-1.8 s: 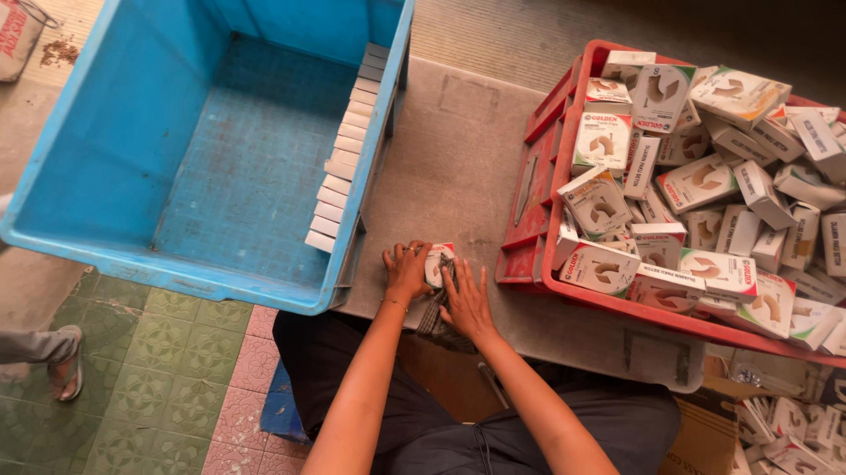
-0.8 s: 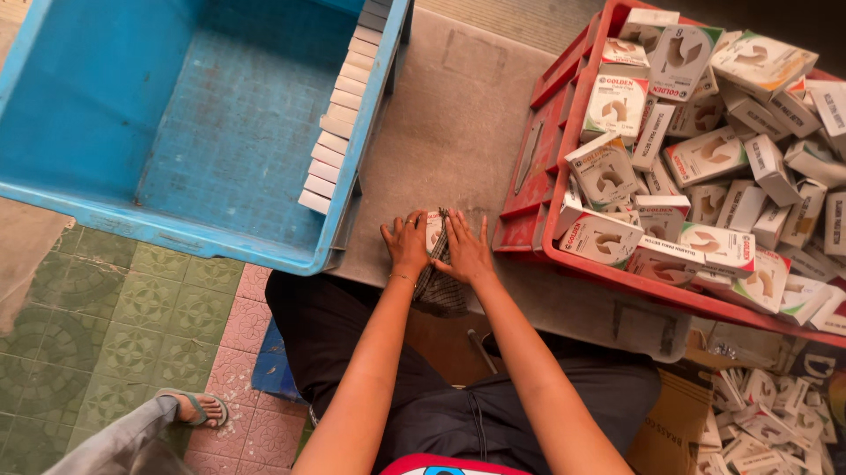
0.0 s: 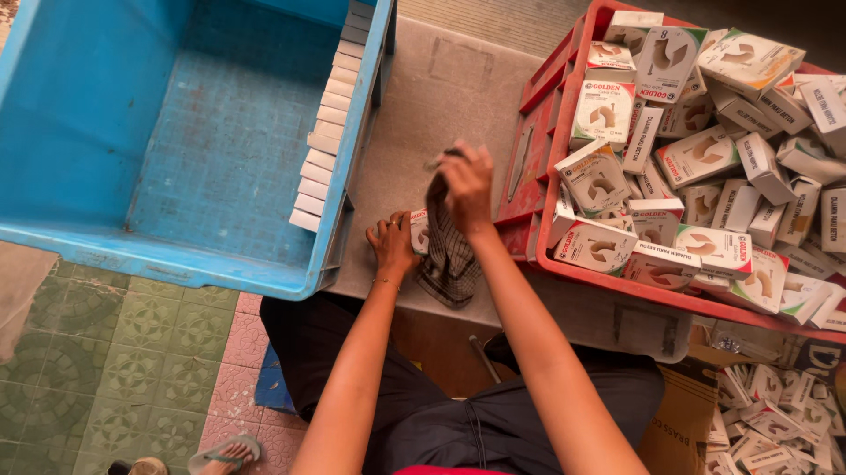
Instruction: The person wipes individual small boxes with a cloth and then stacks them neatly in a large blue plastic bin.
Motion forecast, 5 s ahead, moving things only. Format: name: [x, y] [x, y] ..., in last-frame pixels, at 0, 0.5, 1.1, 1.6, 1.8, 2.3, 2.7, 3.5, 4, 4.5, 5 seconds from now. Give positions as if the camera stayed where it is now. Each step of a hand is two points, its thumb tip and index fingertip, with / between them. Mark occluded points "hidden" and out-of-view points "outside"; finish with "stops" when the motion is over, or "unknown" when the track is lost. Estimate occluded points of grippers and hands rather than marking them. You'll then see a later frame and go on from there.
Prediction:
small white printed box: [422, 232] [398, 215] [431, 231] [421, 230] [428, 227] [427, 226] [429, 229] [430, 225] [431, 225] [426, 228] [423, 230]
dark checkered cloth: [447, 251] [446, 253] [458, 290] [461, 282] [463, 281] [458, 288] [462, 285] stops
left hand: [414, 259]/[406, 214] [393, 242]/[379, 201] [425, 261]/[419, 214] [420, 257]/[415, 212] [411, 255]/[413, 214] [412, 254]/[414, 215] [414, 255]/[415, 214] [414, 244]/[416, 213] [411, 245]/[415, 213] [411, 251]/[412, 213] [409, 254]/[411, 212]
right hand: [449, 167]/[439, 169] [458, 266]/[450, 253] [451, 231]/[449, 223] [423, 256]/[424, 213] [426, 275]/[417, 232] [431, 284]/[420, 235] [435, 290]/[429, 239] [434, 296]/[418, 244] [442, 291]/[427, 243] [423, 280]/[421, 225] [428, 277]/[422, 222]

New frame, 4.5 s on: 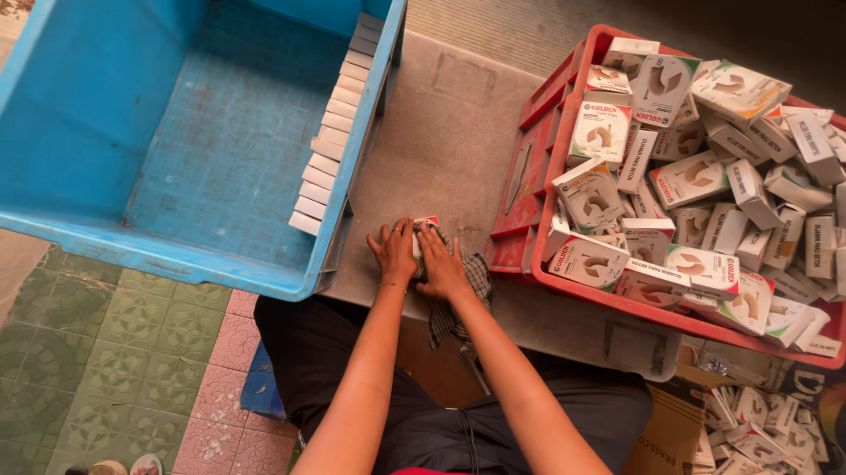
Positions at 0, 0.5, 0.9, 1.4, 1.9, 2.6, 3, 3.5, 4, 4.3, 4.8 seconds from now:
right hand: [418, 287]/[419, 233] [423, 285]/[419, 230] [425, 300]/[416, 245] [423, 303]/[418, 247] [415, 282]/[425, 226] [421, 309]/[419, 249] [416, 287]/[420, 232] [422, 270]/[416, 218] [417, 248]/[413, 214] [430, 249]/[435, 218] [420, 271]/[427, 225]

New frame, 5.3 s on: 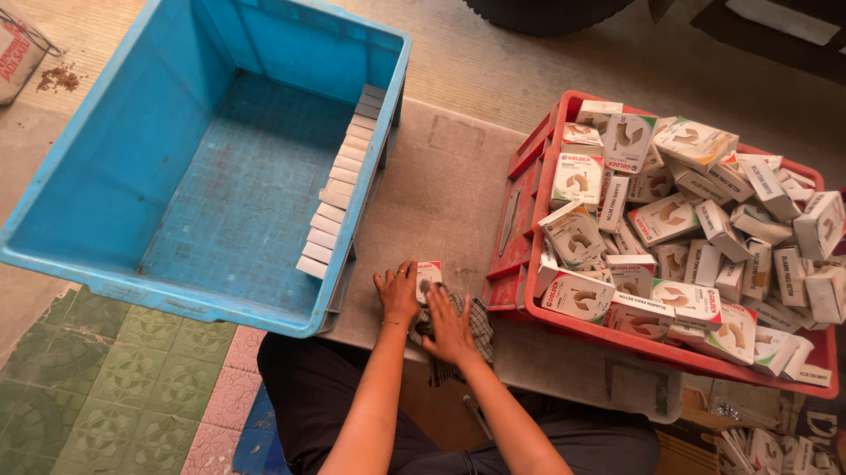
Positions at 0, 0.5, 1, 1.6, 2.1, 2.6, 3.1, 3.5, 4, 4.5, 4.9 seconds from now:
small white printed box: [428, 280] [427, 279] [428, 276] [436, 279] [433, 293] [433, 280] [432, 281] [435, 283] [433, 283] [424, 289] [412, 289]
left hand: [410, 303]/[413, 263] [410, 302]/[411, 263] [410, 303]/[412, 263] [443, 290]/[448, 264] [435, 322]/[435, 277] [431, 303]/[429, 263] [432, 307]/[430, 264] [437, 301]/[432, 266] [436, 305]/[429, 264] [429, 314]/[417, 268] [409, 321]/[394, 271]
right hand: [424, 338]/[427, 292] [423, 340]/[416, 295] [414, 320]/[413, 277] [425, 323]/[437, 287] [420, 342]/[428, 297] [425, 339]/[431, 296] [433, 337]/[434, 297] [439, 336]/[438, 294] [441, 340]/[437, 297] [422, 333]/[435, 289] [422, 349]/[415, 305]

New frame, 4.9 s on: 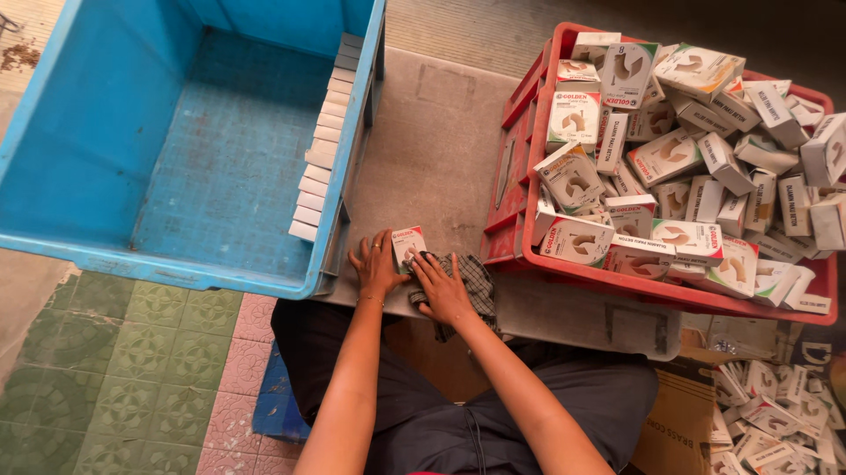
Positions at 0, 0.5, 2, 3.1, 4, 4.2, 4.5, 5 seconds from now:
left hand: [408, 280]/[388, 231] [405, 274]/[399, 233] [408, 274]/[398, 236] [411, 271]/[398, 234] [408, 272]/[397, 233] [411, 279]/[396, 235] [403, 266]/[400, 233] [408, 262]/[401, 231]
right hand: [422, 306]/[412, 263] [415, 305]/[403, 255] [410, 284]/[403, 236] [413, 269]/[440, 233] [411, 309]/[411, 268] [412, 274]/[417, 243] [413, 292]/[402, 262] [406, 276]/[402, 249]

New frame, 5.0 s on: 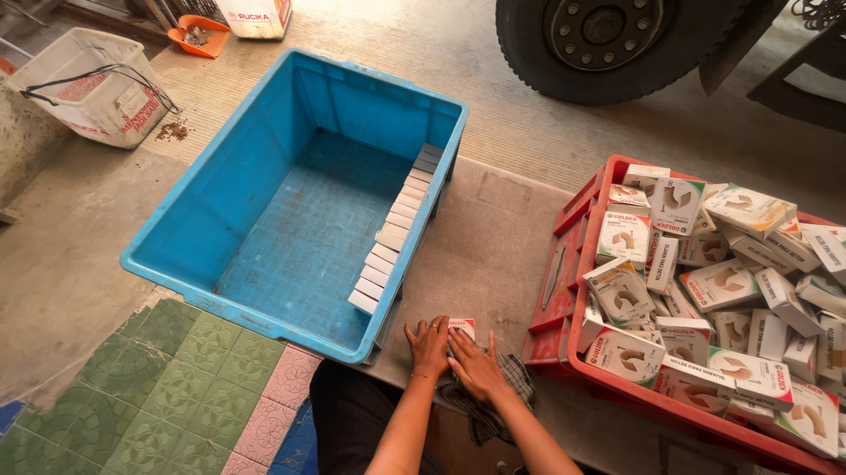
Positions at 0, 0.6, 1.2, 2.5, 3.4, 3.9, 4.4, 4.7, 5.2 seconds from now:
small white printed box: [461, 334] [461, 336] [467, 332] [479, 328] [478, 336] [481, 331] [465, 340] [458, 342] [443, 309]
left hand: [450, 347]/[448, 316] [452, 361]/[447, 318] [460, 361]/[444, 321] [470, 362]/[455, 315] [468, 375]/[462, 326] [469, 374]/[462, 324] [437, 366]/[439, 322] [446, 328]/[443, 330] [463, 323]/[438, 303]
right hand: [448, 360]/[446, 333] [450, 382]/[455, 347] [452, 370]/[469, 356] [464, 366]/[481, 340] [483, 336]/[483, 332] [469, 368]/[470, 335] [499, 348]/[499, 317] [472, 330]/[479, 328] [477, 321]/[478, 310]

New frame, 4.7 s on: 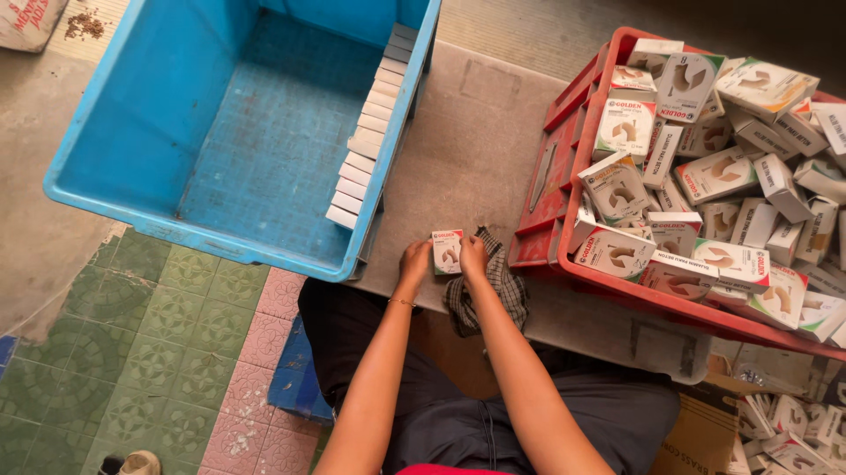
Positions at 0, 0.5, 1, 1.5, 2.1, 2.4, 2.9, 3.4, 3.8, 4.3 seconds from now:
small white printed box: [447, 252] [433, 220] [244, 195] [308, 241] [311, 233] [320, 234] [334, 233] stops
left hand: [434, 237]/[430, 239] [454, 233]/[425, 213] [303, 194]/[264, 168] [344, 237]/[334, 229] [324, 243]/[324, 239] [329, 253]/[323, 239] [337, 211]/[343, 214] [350, 199]/[362, 181] [361, 208]/[374, 191] [357, 198]/[371, 177]
right hand: [460, 238]/[467, 235] [468, 229]/[468, 217] [333, 188]/[324, 172] [253, 198]/[291, 224] [307, 183]/[308, 161] [357, 162]/[364, 141] [354, 158]/[363, 153] [352, 160]/[362, 157] [352, 159]/[363, 158] [352, 154]/[363, 136]

